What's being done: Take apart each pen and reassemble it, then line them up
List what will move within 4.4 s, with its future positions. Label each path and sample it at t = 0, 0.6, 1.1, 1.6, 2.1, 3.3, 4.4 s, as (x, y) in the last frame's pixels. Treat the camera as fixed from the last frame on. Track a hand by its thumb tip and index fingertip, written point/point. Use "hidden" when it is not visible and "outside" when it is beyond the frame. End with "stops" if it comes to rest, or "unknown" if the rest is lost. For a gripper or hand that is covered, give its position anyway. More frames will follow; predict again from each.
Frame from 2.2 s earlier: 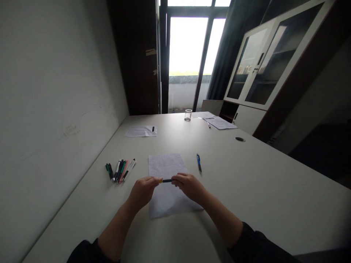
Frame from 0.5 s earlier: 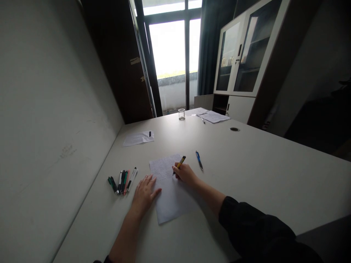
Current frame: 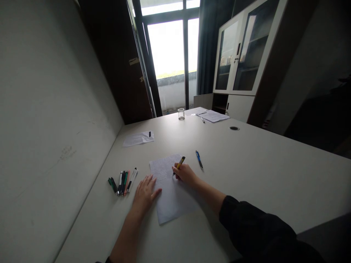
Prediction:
yellow and black pen: (179, 166) (181, 164) (180, 165) (191, 155) (207, 153) (211, 156) (207, 156)
right hand: (173, 168)/(176, 173) (175, 167)/(177, 173) (174, 168)/(177, 174) (185, 155)/(187, 162) (198, 153)/(214, 141) (203, 156)/(209, 145) (203, 157)/(205, 146)

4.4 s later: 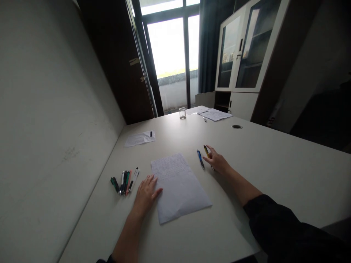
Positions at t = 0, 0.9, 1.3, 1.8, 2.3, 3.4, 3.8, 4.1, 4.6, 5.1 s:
white pen barrel: hidden hidden hidden (135, 178) (140, 179) (159, 180) (164, 187) stops
translucent pen tip section: hidden hidden hidden hidden (145, 171) (172, 181) stops
left hand: (160, 189)/(157, 179) (133, 184)/(130, 184) (132, 183)/(131, 184) (137, 184)/(135, 179) (139, 182)/(139, 184) (156, 180)/(153, 177) (164, 189)/(166, 186) (163, 189)/(165, 188) stops
right hand: (204, 157)/(207, 146) (205, 156)/(204, 152) (205, 156)/(204, 152) (205, 155)/(203, 151) (204, 156)/(201, 152) (172, 183)/(176, 186) (173, 183)/(175, 188) (173, 186)/(171, 183) (172, 187)/(171, 183) (172, 188)/(171, 181)

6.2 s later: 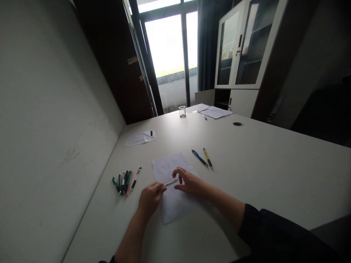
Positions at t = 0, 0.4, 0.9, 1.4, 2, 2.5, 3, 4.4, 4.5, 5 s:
white pen barrel: (164, 186) (164, 186) (164, 186) (162, 183) (152, 180) (149, 179) (150, 180) (156, 180) (156, 179) (152, 176)
translucent pen tip section: (174, 181) (175, 181) (173, 182) (173, 176) (178, 171) (163, 186) stops
thin pen ink refill: hidden hidden hidden (166, 180) (158, 174) (152, 173) (154, 173) (161, 177) (162, 175) (173, 169)
left hand: (164, 188)/(167, 188) (164, 189)/(167, 188) (164, 188)/(166, 187) (161, 187)/(166, 179) (154, 183)/(158, 177) (150, 181)/(154, 176) (151, 181)/(155, 176) (158, 183)/(162, 177) (158, 182)/(161, 177) (153, 181)/(156, 175)
right hand: (175, 188)/(172, 177) (175, 188)/(172, 175) (174, 182)/(174, 183) (176, 174)/(176, 174) (178, 169)/(179, 167) (164, 185)/(163, 183) (167, 186)/(166, 184) (166, 175)/(165, 175) (167, 173)/(166, 173) (179, 170)/(178, 169)

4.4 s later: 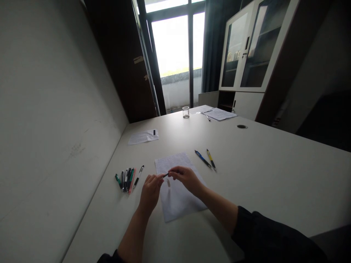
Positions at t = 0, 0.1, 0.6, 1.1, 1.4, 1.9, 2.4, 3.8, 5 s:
white pen barrel: (160, 178) (160, 177) (156, 174) (158, 176) (158, 180) (160, 179) (172, 184) (189, 180) (188, 185)
thin pen ink refill: (166, 175) (168, 173) (179, 168) (179, 186) stops
left hand: (162, 181)/(166, 175) (161, 180)/(165, 175) (157, 178)/(160, 173) (159, 179)/(160, 176) (159, 181)/(162, 179) (162, 181)/(164, 177) (169, 187)/(170, 183) (159, 178)/(160, 178) (160, 183)/(162, 183)
right hand: (171, 174)/(169, 173) (172, 172)/(170, 172) (184, 169)/(182, 168) (185, 191)/(183, 195) (186, 188)/(183, 192) (184, 187)/(180, 189) (177, 188)/(174, 183) (196, 185)/(194, 187) (203, 175)/(207, 180)

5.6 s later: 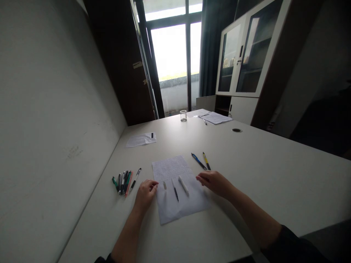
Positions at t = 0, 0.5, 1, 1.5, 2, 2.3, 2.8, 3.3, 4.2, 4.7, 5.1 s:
white pen barrel: (183, 186) (183, 186) (183, 186) (183, 186) (183, 186) (183, 186) (183, 186) (183, 186) (182, 184) (169, 184) (165, 184)
left hand: (156, 185)/(159, 185) (155, 181)/(159, 183) (165, 189)/(164, 180) (164, 185)/(165, 180) (162, 183)/(162, 178) (160, 181)/(159, 175) (160, 181)/(159, 176) (163, 185)/(162, 179) (165, 189)/(163, 176) (167, 191)/(165, 178) (165, 188)/(167, 183)
right hand: (198, 177)/(201, 184) (197, 179)/(201, 186) (197, 180)/(201, 186) (191, 186)/(189, 187) (181, 189)/(178, 190) (176, 194)/(178, 194) (182, 184)/(177, 184) (185, 179)/(181, 179) (186, 186)/(178, 178) (178, 186)/(177, 184) (176, 185)/(172, 182)

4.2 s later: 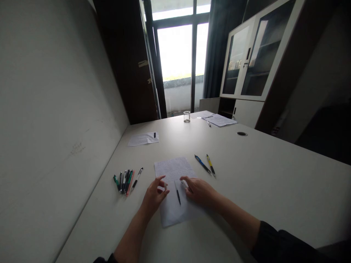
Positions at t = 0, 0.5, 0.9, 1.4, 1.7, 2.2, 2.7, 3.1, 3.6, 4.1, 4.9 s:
white pen barrel: (185, 186) (174, 186) (170, 185) (159, 181) (158, 181) (159, 181) (160, 182) (160, 182) (156, 178) stops
translucent pen tip section: (166, 188) (166, 188) (166, 188) (166, 188) (166, 188) (166, 188) (166, 188) (166, 188) (166, 188) (166, 185) (183, 168)
thin pen ink refill: (178, 194) (178, 194) (178, 194) (179, 197) (179, 196) (183, 174) (177, 176) (170, 178) (168, 172) stops
left hand: (168, 190)/(166, 177) (170, 193)/(169, 180) (168, 189)/(170, 184) (158, 183)/(160, 180) (158, 183)/(159, 180) (159, 183)/(161, 180) (161, 184)/(163, 180) (161, 184)/(163, 181) (156, 181)/(158, 178) stops
right hand: (189, 189)/(181, 180) (182, 189)/(181, 186) (180, 187)/(176, 184) (181, 196)/(180, 198) (181, 194)/(180, 198) (188, 173)/(186, 174) (184, 173)/(183, 172) (174, 179)/(172, 177) (169, 184)/(168, 178) (167, 184)/(167, 183) (189, 169)/(187, 167)

